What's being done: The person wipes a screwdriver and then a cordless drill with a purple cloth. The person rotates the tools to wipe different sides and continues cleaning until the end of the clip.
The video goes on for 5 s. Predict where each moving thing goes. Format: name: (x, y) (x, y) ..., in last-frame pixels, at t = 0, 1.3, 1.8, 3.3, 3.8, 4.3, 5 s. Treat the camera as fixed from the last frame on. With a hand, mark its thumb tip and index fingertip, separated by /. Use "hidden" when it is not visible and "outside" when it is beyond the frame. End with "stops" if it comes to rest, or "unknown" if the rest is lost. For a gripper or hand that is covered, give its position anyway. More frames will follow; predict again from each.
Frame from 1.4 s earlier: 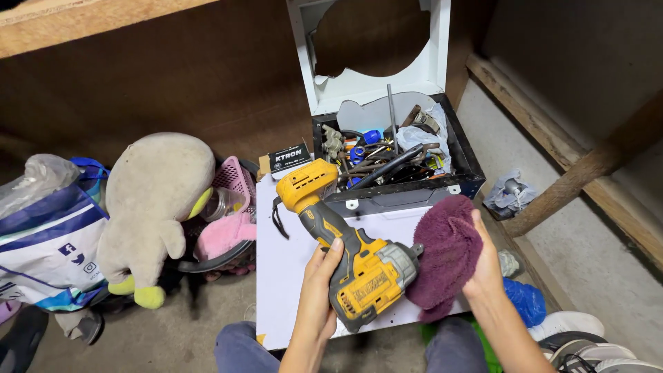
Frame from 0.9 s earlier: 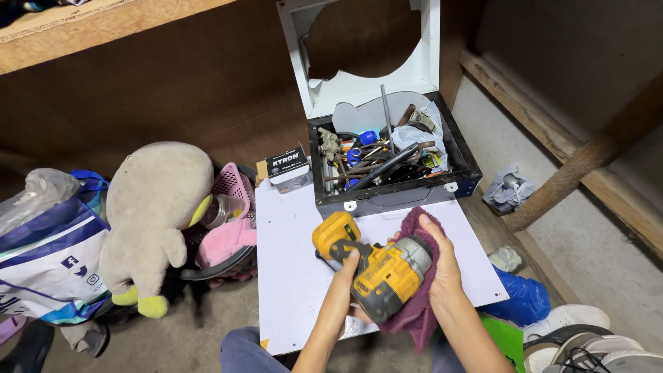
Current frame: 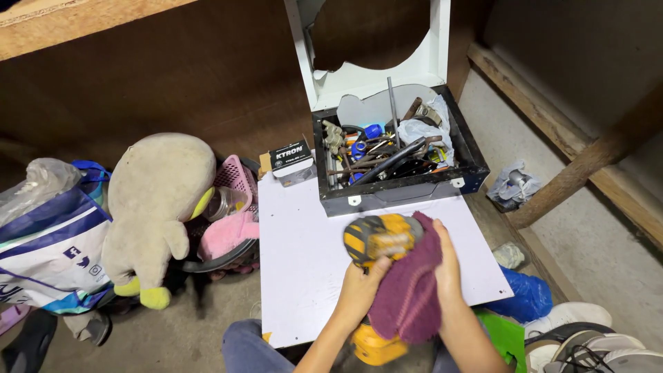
yellow and black cordless drill: (375, 259) (373, 274) (372, 269) (360, 239) (351, 231) (331, 210) (331, 214)
purple cloth: (410, 288) (404, 275) (404, 290) (385, 292) (443, 270) (385, 275) (383, 278)
left hand: (388, 257)/(399, 246) (340, 237)/(381, 252) (338, 228)/(384, 242) (332, 213)/(367, 223) (334, 222)/(351, 211) (343, 222)/(335, 207) (360, 228)/(349, 217)
right hand: (434, 228)/(413, 225) (412, 280)/(405, 255) (417, 291)/(400, 270) (410, 297)/(378, 297) (429, 242)/(414, 222) (375, 273)/(385, 246) (382, 247)/(391, 227)

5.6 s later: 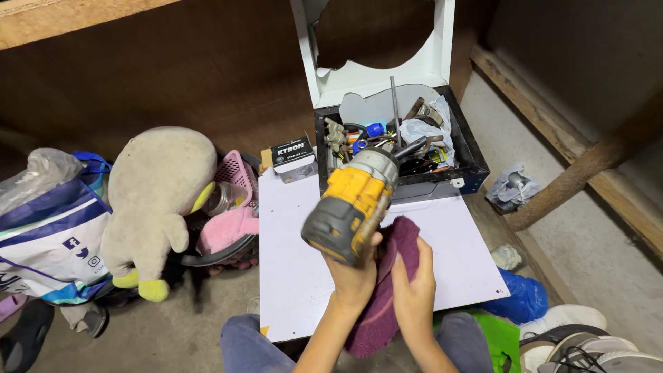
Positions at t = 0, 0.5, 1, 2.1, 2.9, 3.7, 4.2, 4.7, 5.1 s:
yellow and black cordless drill: (353, 212) (380, 213) (356, 207) (326, 227) (325, 221) (334, 212) (333, 229) (350, 238) (360, 247)
purple cloth: (387, 285) (408, 319) (389, 300) (412, 289) (395, 289) (393, 290) (399, 280) (426, 284) (425, 284)
left hand: (384, 230)/(368, 220) (402, 240)/(392, 232) (357, 216)/(359, 204) (339, 229)/(336, 200) (342, 243)/(353, 195) (352, 232)/(357, 185) (328, 225)/(364, 197) (338, 233)/(379, 210) (338, 233)/(387, 219)
right hand: (394, 260)/(409, 240) (391, 258)/(390, 238) (389, 279)/(398, 249) (428, 247)/(420, 227) (399, 296)/(386, 272) (408, 294)/(389, 272) (413, 280)/(394, 260) (433, 279)/(402, 259) (433, 281)/(404, 260)

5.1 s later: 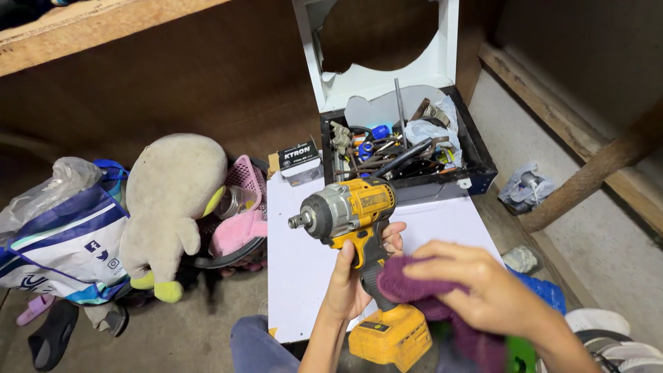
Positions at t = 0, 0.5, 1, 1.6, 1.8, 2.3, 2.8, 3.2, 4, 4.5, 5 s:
yellow and black cordless drill: (366, 254) (373, 267) (378, 275) (390, 273) (393, 277) (391, 282) (391, 280) (375, 272) (377, 272) (376, 266) (369, 275)
purple cloth: (430, 290) (436, 265) (423, 269) (449, 277) (447, 283) (441, 275) (446, 289) (448, 268) (428, 245) (410, 268) (404, 303)
left hand: (344, 239)/(393, 226) (332, 246)/(398, 242) (336, 253)/(405, 257) (360, 262)/(430, 279) (365, 266)/(431, 284) (369, 248)/(394, 252) (365, 247)/(392, 253) (346, 239)/(382, 253) (347, 241)/(385, 253) (344, 234)/(386, 249) (338, 239)/(385, 253)
right hand: (438, 287)/(408, 266) (431, 256)/(406, 232) (431, 270)/(416, 249) (435, 239)/(425, 203) (435, 244)/(413, 214) (417, 221)/(418, 197) (449, 282)/(422, 260) (461, 275)/(439, 251) (441, 259)/(428, 232) (416, 273)/(404, 250) (415, 310)/(391, 297)

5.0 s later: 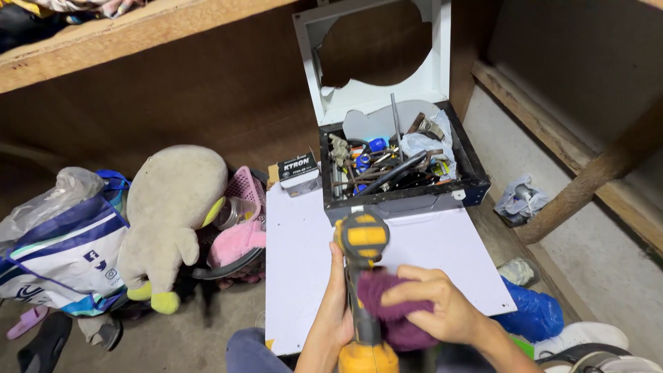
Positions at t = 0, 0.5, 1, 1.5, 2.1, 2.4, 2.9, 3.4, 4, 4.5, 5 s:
yellow and black cordless drill: (363, 280) (373, 283) (355, 276) (378, 266) (382, 232) (371, 225) (391, 244) (396, 244) (385, 244) (388, 237) (390, 239)
purple cloth: (396, 306) (399, 255) (388, 258) (421, 294) (415, 233) (399, 213) (422, 239) (433, 226) (408, 277) (402, 260) (405, 229)
left hand: (332, 243)/(377, 258) (350, 253)/(378, 259) (379, 271)/(365, 254) (400, 276)/(372, 254) (394, 246)/(378, 241) (386, 239)/(350, 214) (405, 256)/(394, 252) (369, 272)/(365, 256) (389, 265)/(371, 227) (394, 260)/(374, 226) (402, 258)/(381, 222)
right hand: (406, 312)/(383, 300) (398, 247)/(393, 222) (398, 273)/(391, 240) (428, 227)/(419, 222) (401, 198)/(402, 190) (391, 190)/(391, 181) (399, 203)/(400, 193) (437, 193)/(442, 183) (407, 243)/(410, 231) (405, 240)/(399, 221) (402, 235)/(403, 221)

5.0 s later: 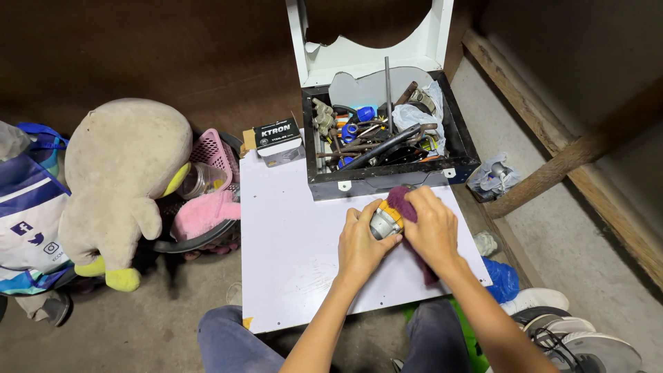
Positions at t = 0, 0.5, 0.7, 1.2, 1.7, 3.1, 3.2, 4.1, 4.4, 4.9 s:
yellow and black cordless drill: (386, 220) (390, 214) (397, 210) (394, 209) (395, 208) (397, 212) (398, 210) stops
purple cloth: (406, 212) (410, 245) (395, 252) (416, 266) (409, 231) (409, 257) (403, 253) (399, 268) (406, 248) (403, 254)
left hand: (399, 241)/(378, 203) (401, 238)/(378, 202) (396, 238)/(379, 200) (403, 235)/(378, 201) (404, 232)/(376, 201) (400, 216)/(383, 190) (401, 211)/(393, 184) (409, 211)/(392, 187) stops
right hand: (403, 218)/(404, 204) (403, 222)/(408, 211) (399, 231)/(405, 222) (407, 234)/(407, 218) (409, 235)/(406, 215) (424, 216)/(430, 208) (416, 220)/(418, 217) (413, 226)/(415, 225) (419, 206)/(421, 206) (419, 209)/(421, 209)

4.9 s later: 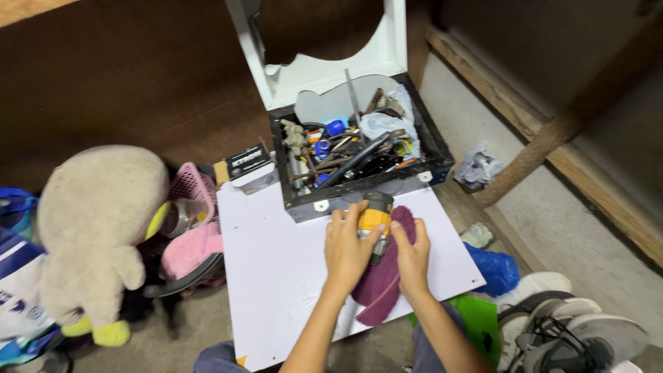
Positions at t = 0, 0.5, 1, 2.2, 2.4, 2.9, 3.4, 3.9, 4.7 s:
yellow and black cordless drill: (375, 222) (363, 238) (364, 232) (370, 230) (372, 236) (374, 232) (377, 232) (354, 229) (352, 227)
purple cloth: (384, 271) (378, 296) (376, 287) (380, 281) (394, 315) (390, 296) (388, 302) (399, 261) (360, 287)
left hand: (383, 228)/(364, 205) (342, 211)/(343, 210) (371, 221)/(354, 207) (376, 220)/(357, 210) (376, 220)/(361, 211) (378, 217)/(363, 209) (376, 195)/(358, 184) (338, 202)/(328, 204) (333, 211)/(325, 213)
right hand: (395, 222)/(397, 222) (384, 249)/(386, 247) (380, 242)/(385, 242) (370, 292)/(364, 274) (394, 262)/(397, 246) (394, 268)/(396, 255) (398, 258)/(412, 243) (382, 244)/(393, 206) (368, 248)/(368, 223)

